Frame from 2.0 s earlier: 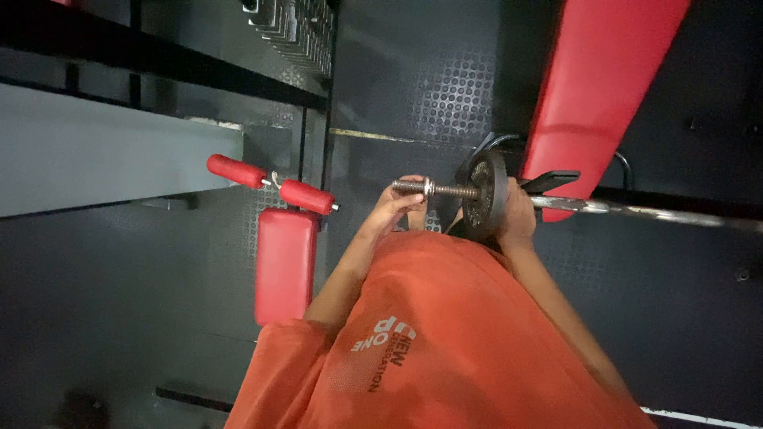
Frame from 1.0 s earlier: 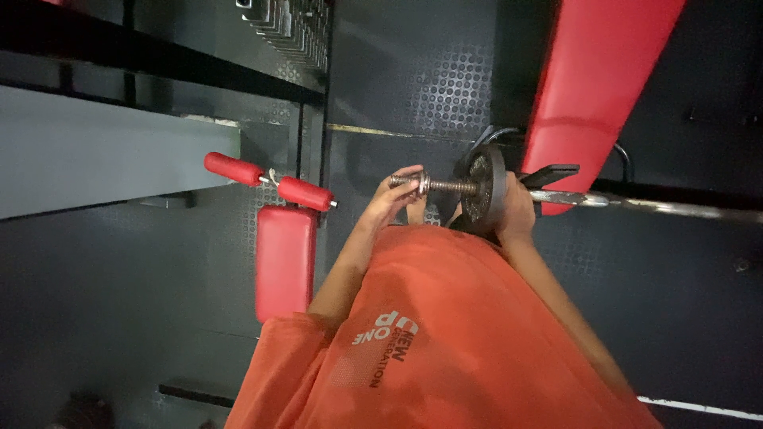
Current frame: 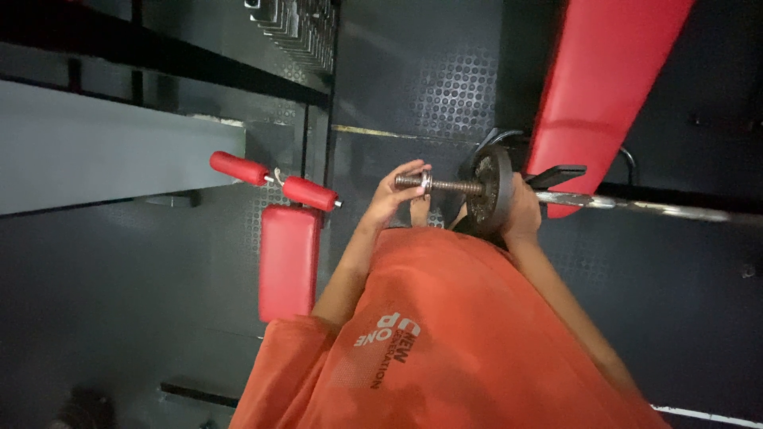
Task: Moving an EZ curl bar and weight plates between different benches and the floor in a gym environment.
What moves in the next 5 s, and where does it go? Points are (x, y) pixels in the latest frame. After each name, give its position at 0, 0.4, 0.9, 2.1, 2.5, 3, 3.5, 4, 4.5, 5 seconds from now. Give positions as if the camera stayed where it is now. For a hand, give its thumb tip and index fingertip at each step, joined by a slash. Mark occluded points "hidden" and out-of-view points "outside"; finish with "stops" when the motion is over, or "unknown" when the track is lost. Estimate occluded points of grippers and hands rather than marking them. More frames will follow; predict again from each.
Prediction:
silver spinlock collar: (426, 182) (425, 182) (423, 182) (419, 182) (417, 182) (415, 184) (415, 179) stops
left hand: (426, 191)/(422, 160) (419, 188)/(411, 159) (418, 178)/(408, 178) (421, 193)/(420, 171) (421, 189)/(414, 158) (413, 179)/(404, 166) (420, 175)/(413, 161) (415, 177)/(405, 159) (412, 187)/(402, 157) (415, 186)/(407, 154)

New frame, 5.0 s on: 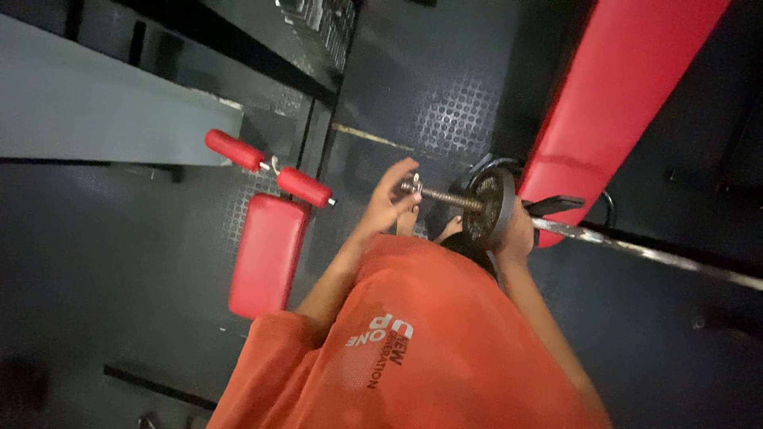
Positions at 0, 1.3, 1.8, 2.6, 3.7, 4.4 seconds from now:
left hand: (420, 196)/(416, 164) (423, 186)/(408, 186) (414, 184)/(404, 191) (414, 200)/(413, 174) (410, 185)/(403, 197) (402, 170)/(406, 170)
right hand: (492, 213)/(506, 210) (485, 221)/(499, 208) (483, 227)/(505, 204) (481, 214)/(509, 185) (490, 222)/(499, 217) (487, 215)/(504, 213)

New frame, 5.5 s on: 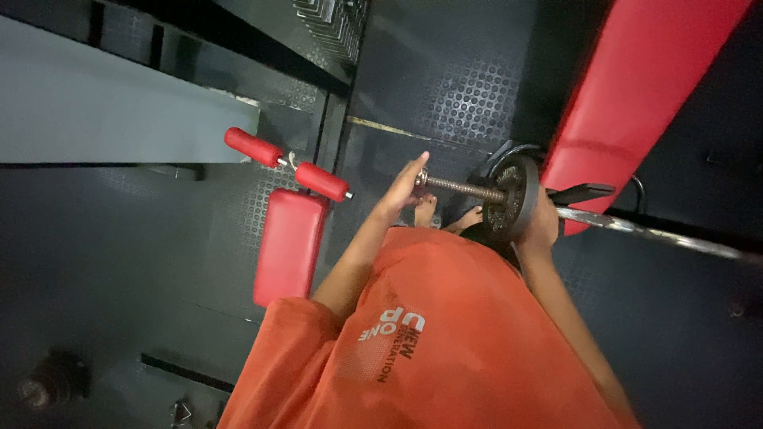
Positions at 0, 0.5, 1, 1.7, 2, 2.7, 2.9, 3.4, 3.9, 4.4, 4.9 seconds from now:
silver spinlock collar: (421, 180) (422, 181) (418, 182) (415, 175) (415, 178) (418, 179) (415, 175) (416, 175) (397, 179) (411, 178) (541, 237)
left hand: (428, 155)/(429, 171) (433, 158)/(428, 179) (426, 166)/(426, 178) (433, 158)/(424, 172) (425, 154)/(417, 168) (427, 148)/(426, 166) (428, 174)/(426, 175) (428, 178)/(429, 165) (394, 161)/(402, 178) (418, 178)/(419, 166) (557, 266)/(575, 226)
right hand: (516, 210)/(527, 196) (518, 223)/(526, 200) (520, 212)/(527, 198) (519, 198)/(523, 196) (519, 200)/(526, 189) (517, 205)/(524, 198) (525, 202)/(535, 183) (517, 202)/(527, 198) (516, 206)/(526, 202) (519, 205)/(526, 194) (554, 248)/(556, 231)

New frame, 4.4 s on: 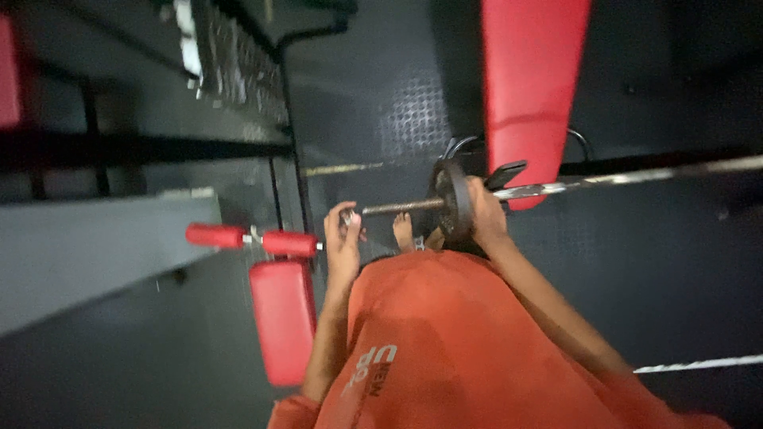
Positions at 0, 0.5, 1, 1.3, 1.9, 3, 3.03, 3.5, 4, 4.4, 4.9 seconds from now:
silver spinlock collar: (349, 219) (468, 231) (578, 154) (573, 103) (514, 106) stops
left hand: (355, 217)/(353, 206) (494, 254)/(490, 214) (586, 185)/(583, 132) (560, 148)/(541, 149) (549, 122)/(535, 135) (551, 154)/(534, 161) (555, 154)/(538, 161) (605, 272)/(607, 268) outside outside outside
right hand: (464, 201)/(466, 190) (492, 236)/(491, 219) (570, 152)/(582, 141) (562, 102)/(581, 94) (513, 109)/(521, 96) (655, 184)/(653, 174) (663, 205)/(661, 195) (733, 376)/(728, 364) outside outside outside

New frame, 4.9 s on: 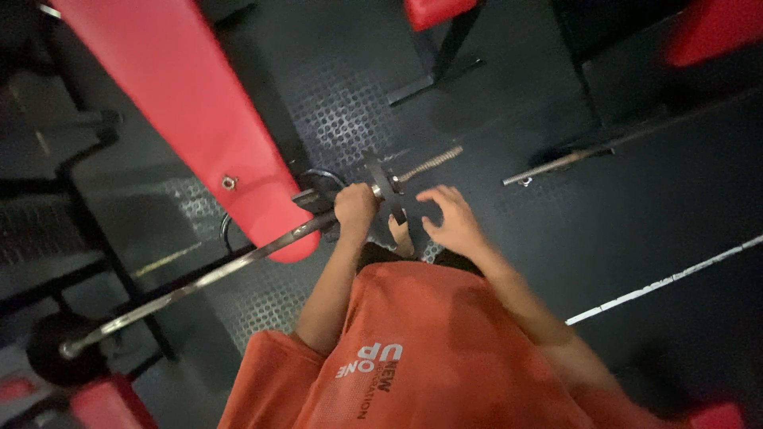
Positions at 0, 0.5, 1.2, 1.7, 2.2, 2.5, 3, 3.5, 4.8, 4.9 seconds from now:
silver spinlock collar: (397, 184) (399, 179) (397, 180) (395, 176) (394, 174) (396, 177) (400, 177) (402, 179) (408, 175) (410, 175)
right hand: (426, 221)/(418, 199) (402, 197)/(386, 169) (402, 194)/(392, 169) (399, 184)/(403, 166) (395, 188)/(398, 166) (395, 187)/(393, 164) (409, 195)/(392, 163) (413, 194)/(397, 168) (417, 188)/(401, 163) (415, 184)/(407, 167)

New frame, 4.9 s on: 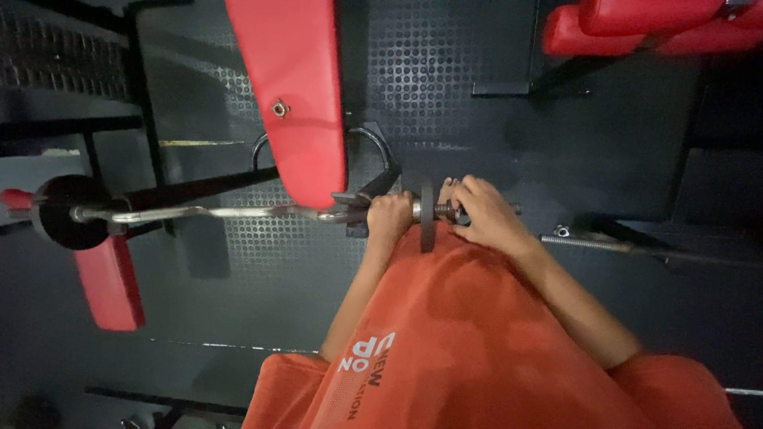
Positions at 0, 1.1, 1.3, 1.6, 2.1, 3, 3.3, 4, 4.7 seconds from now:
silver spinlock collar: (457, 212) (460, 211) (462, 212) (461, 210) (466, 211) (465, 219) (474, 218) (471, 207) (471, 205)
right hand: (457, 228)/(457, 208) (456, 231)/(458, 191) (456, 233)/(458, 200) (457, 234)/(458, 191) (461, 238)/(463, 200) (460, 245)/(466, 197) (457, 227)/(472, 214) (461, 233)/(466, 196) (460, 226)/(470, 192)

